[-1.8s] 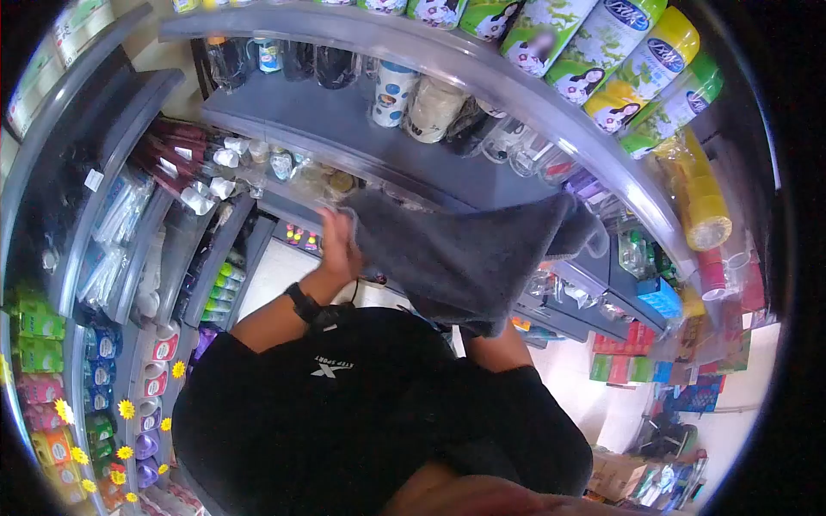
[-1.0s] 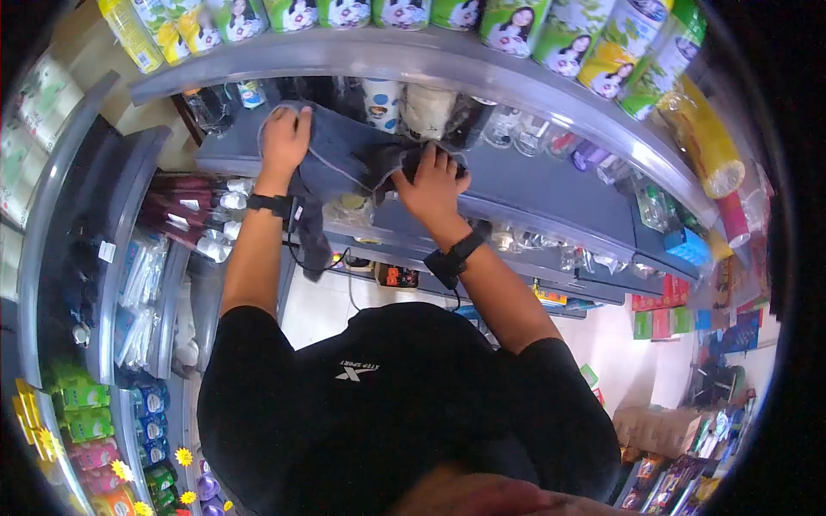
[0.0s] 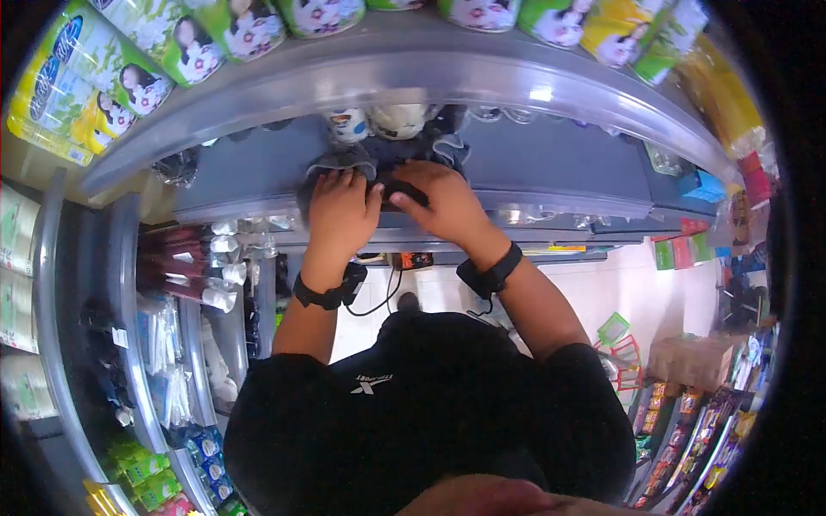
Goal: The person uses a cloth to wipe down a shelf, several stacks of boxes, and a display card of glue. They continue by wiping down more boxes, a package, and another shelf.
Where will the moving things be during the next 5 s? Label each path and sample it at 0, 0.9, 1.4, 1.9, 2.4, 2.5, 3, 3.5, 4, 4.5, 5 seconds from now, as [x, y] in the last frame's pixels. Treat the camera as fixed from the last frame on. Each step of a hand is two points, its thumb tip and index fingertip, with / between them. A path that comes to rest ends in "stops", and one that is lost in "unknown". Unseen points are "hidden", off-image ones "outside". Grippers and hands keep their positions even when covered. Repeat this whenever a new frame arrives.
gray cleaning cloth: [382, 174] [584, 179] [590, 190] [584, 200] [556, 207] [557, 205] [570, 212] [577, 198] stops
blue-headed mop: hidden [522, 293] [522, 293] [522, 293] [522, 293] [522, 293] [522, 293] [522, 293] [504, 308] [401, 320] [312, 317]
pale green-headed mop: hidden [621, 324] [621, 324] [621, 324] [621, 324] [621, 324] [613, 339] [602, 344] [575, 342] [459, 354] [343, 342]
left hand: [379, 189]/[361, 179] [602, 196]/[585, 164] [612, 198]/[590, 150] [615, 197]/[591, 149] [614, 198]/[591, 152] [613, 197]/[593, 152] [620, 210]/[620, 181] [577, 325]/[583, 310] [553, 345]/[545, 343] [433, 349]/[430, 345] [319, 338]/[315, 334]
right hand: [396, 204]/[396, 171] [622, 189]/[623, 174] [649, 239]/[649, 220] [674, 354]/[652, 336] [657, 368]/[670, 355] [646, 365]/[666, 350] [630, 340]/[627, 342] [606, 355]/[609, 353] [583, 348]/[581, 343] [481, 347]/[478, 342] [355, 344]/[350, 330]

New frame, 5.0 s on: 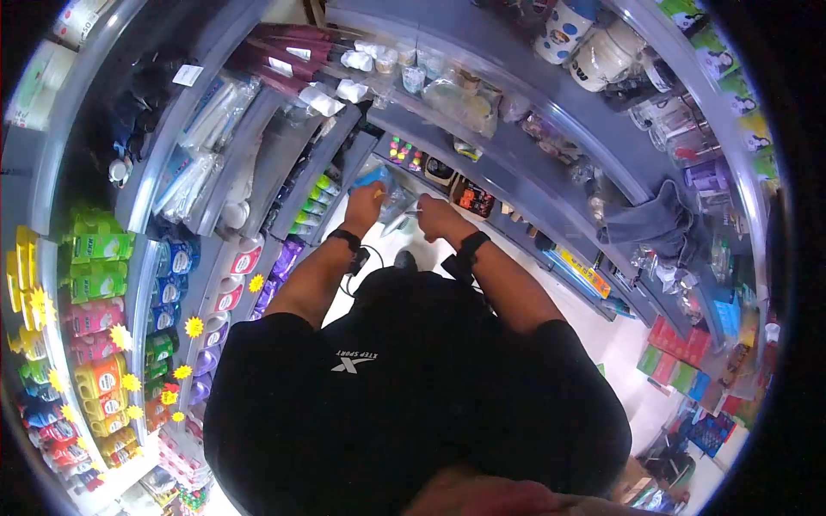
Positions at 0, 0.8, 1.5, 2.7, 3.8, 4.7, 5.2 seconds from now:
gray cleaning cloth: [658, 224] [658, 224] [658, 224] [676, 222] [698, 285] [695, 293] [692, 361]
pale green-headed mop: [407, 213] [551, 257] [548, 276] hidden [512, 225] stops
left hand: [386, 196]/[384, 190] [362, 186]/[336, 166] [455, 206]/[432, 188] [669, 237]/[679, 208] [696, 306]/[707, 293] [695, 320]/[699, 320] [703, 372]/[706, 366]
right hand: [420, 220]/[421, 205] [711, 369]/[721, 373] unknown

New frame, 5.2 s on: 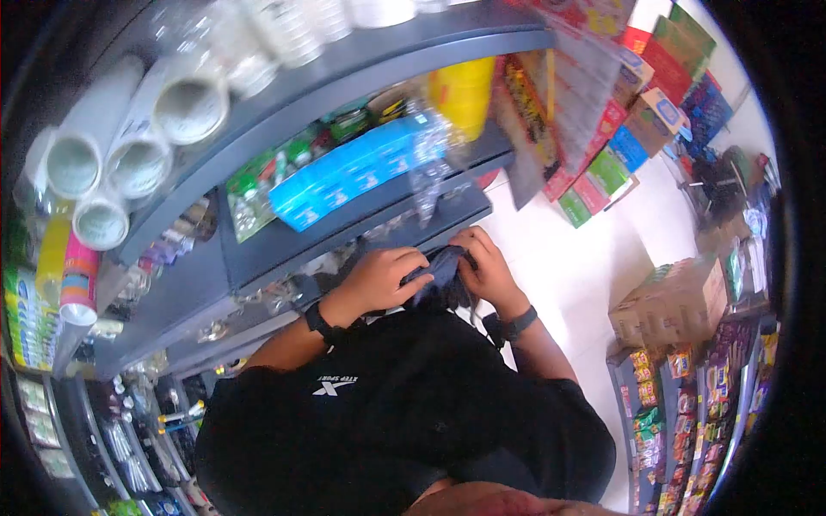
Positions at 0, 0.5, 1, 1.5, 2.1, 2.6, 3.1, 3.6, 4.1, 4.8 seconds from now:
gray cleaning cloth: [436, 271] [563, 257] [564, 197] [613, 200] [698, 198] [736, 207] [748, 253] [746, 273] [744, 266] [743, 275]
left hand: [429, 280]/[423, 267] [548, 243]/[540, 234] [533, 230]/[522, 217] [566, 231]/[561, 223] [672, 189]/[671, 188] [723, 193]/[722, 192] [742, 238]/[744, 243] [738, 270]/[741, 277] [736, 250]/[739, 262] [738, 280]/[743, 296]
right hand: [462, 261]/[453, 245] [558, 286]/[558, 276] [582, 196]/[576, 189] [629, 206]/[624, 199] [699, 222]/[700, 217] [739, 239]/[740, 239] [740, 270]/[744, 278] [740, 288]/[745, 291] [735, 270]/[739, 278] [737, 294]/[736, 304]

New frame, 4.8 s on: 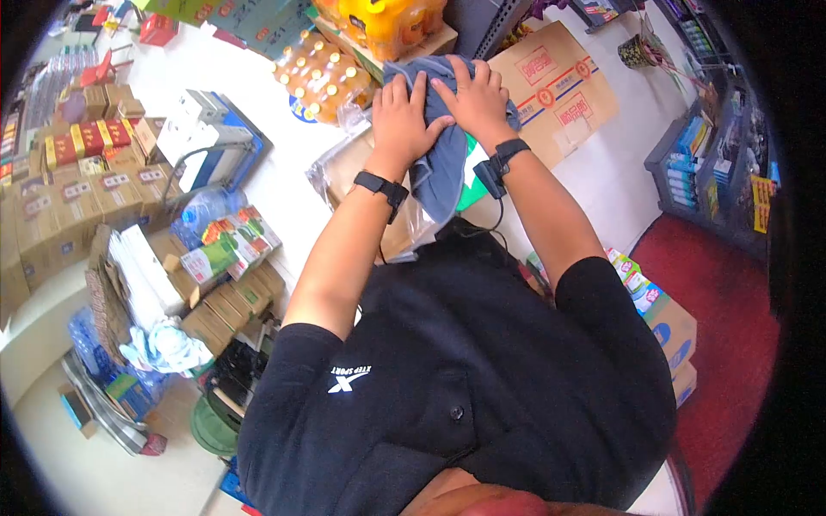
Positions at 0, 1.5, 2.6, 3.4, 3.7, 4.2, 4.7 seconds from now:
gray cleaning cloth: [441, 129] [424, 95] [369, 315] [311, 1] outside outside [364, 0]
left hand: [452, 120]/[419, 73] [416, 100]/[406, 84] [353, 320]/[370, 309] outside outside outside outside
right hand: [436, 86]/[452, 58] [424, 93]/[446, 82] [385, 335]/[413, 339] [338, 19]/[372, 2] outside outside outside

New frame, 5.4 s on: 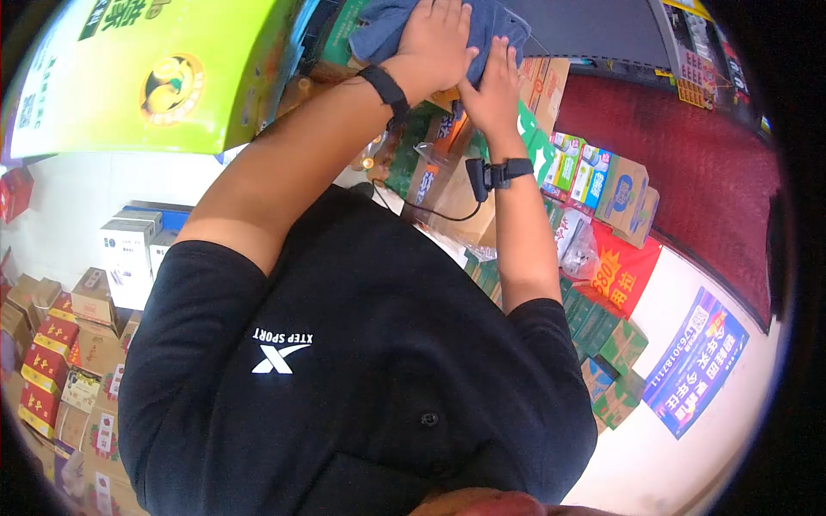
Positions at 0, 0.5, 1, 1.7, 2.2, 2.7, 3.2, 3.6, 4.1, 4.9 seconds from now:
gray cleaning cloth: [445, 31] [417, 45] [425, 5] [436, 40] [397, 144] [345, 182] [337, 137] [338, 124] [342, 119] [346, 135]
left hand: [472, 47]/[466, 5] [489, 27]/outside [493, 19]/outside [482, 58]/[485, 33] [380, 169]/[376, 152] [327, 181]/[315, 167] [333, 115]/[338, 96] [350, 119]/[346, 83] [350, 99]/[342, 85] [342, 160]/[338, 125]
right hand: [457, 70]/[499, 42] [462, 61]/[497, 22] [463, 58]/[510, 16] [468, 88]/[509, 65] [397, 192]/[398, 161] [355, 204]/[365, 184] [344, 143]/[362, 108] [339, 135]/[359, 106] [344, 122]/[361, 99] [339, 167]/[356, 141]

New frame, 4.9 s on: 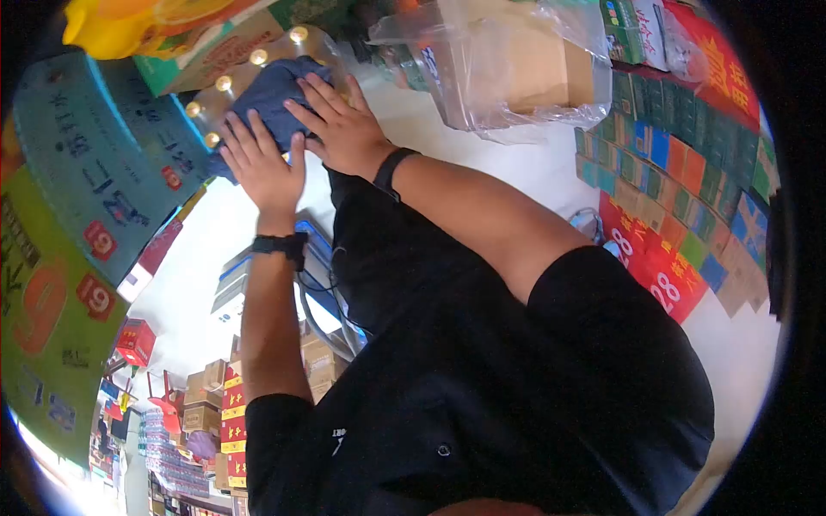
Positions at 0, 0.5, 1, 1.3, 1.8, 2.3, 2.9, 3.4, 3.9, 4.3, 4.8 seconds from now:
gray cleaning cloth: [274, 106] [260, 105] [277, 132] [410, 157] [607, 268] [583, 323] [529, 378] [539, 394] [625, 330] [686, 280] [732, 245]
left hand: [297, 133]/[252, 109] [286, 106]/[246, 77] [301, 124]/[275, 106] [403, 166]/[389, 146] [605, 279]/[612, 258] [609, 314]/[603, 310] [606, 417]/[595, 404] [596, 436]/[592, 420] [689, 305]/[683, 298] [730, 226]/[728, 221] [760, 194]/[759, 187]
right hand: [306, 140]/[291, 100] [288, 140]/[274, 87] [323, 132]/[316, 112] [422, 176]/[427, 137] [596, 284]/[599, 271] [567, 341]/[562, 336] [468, 365]/[464, 364] [489, 387]/[471, 375] [575, 358]/[564, 366] [651, 317]/[651, 320] [703, 279]/[711, 284]

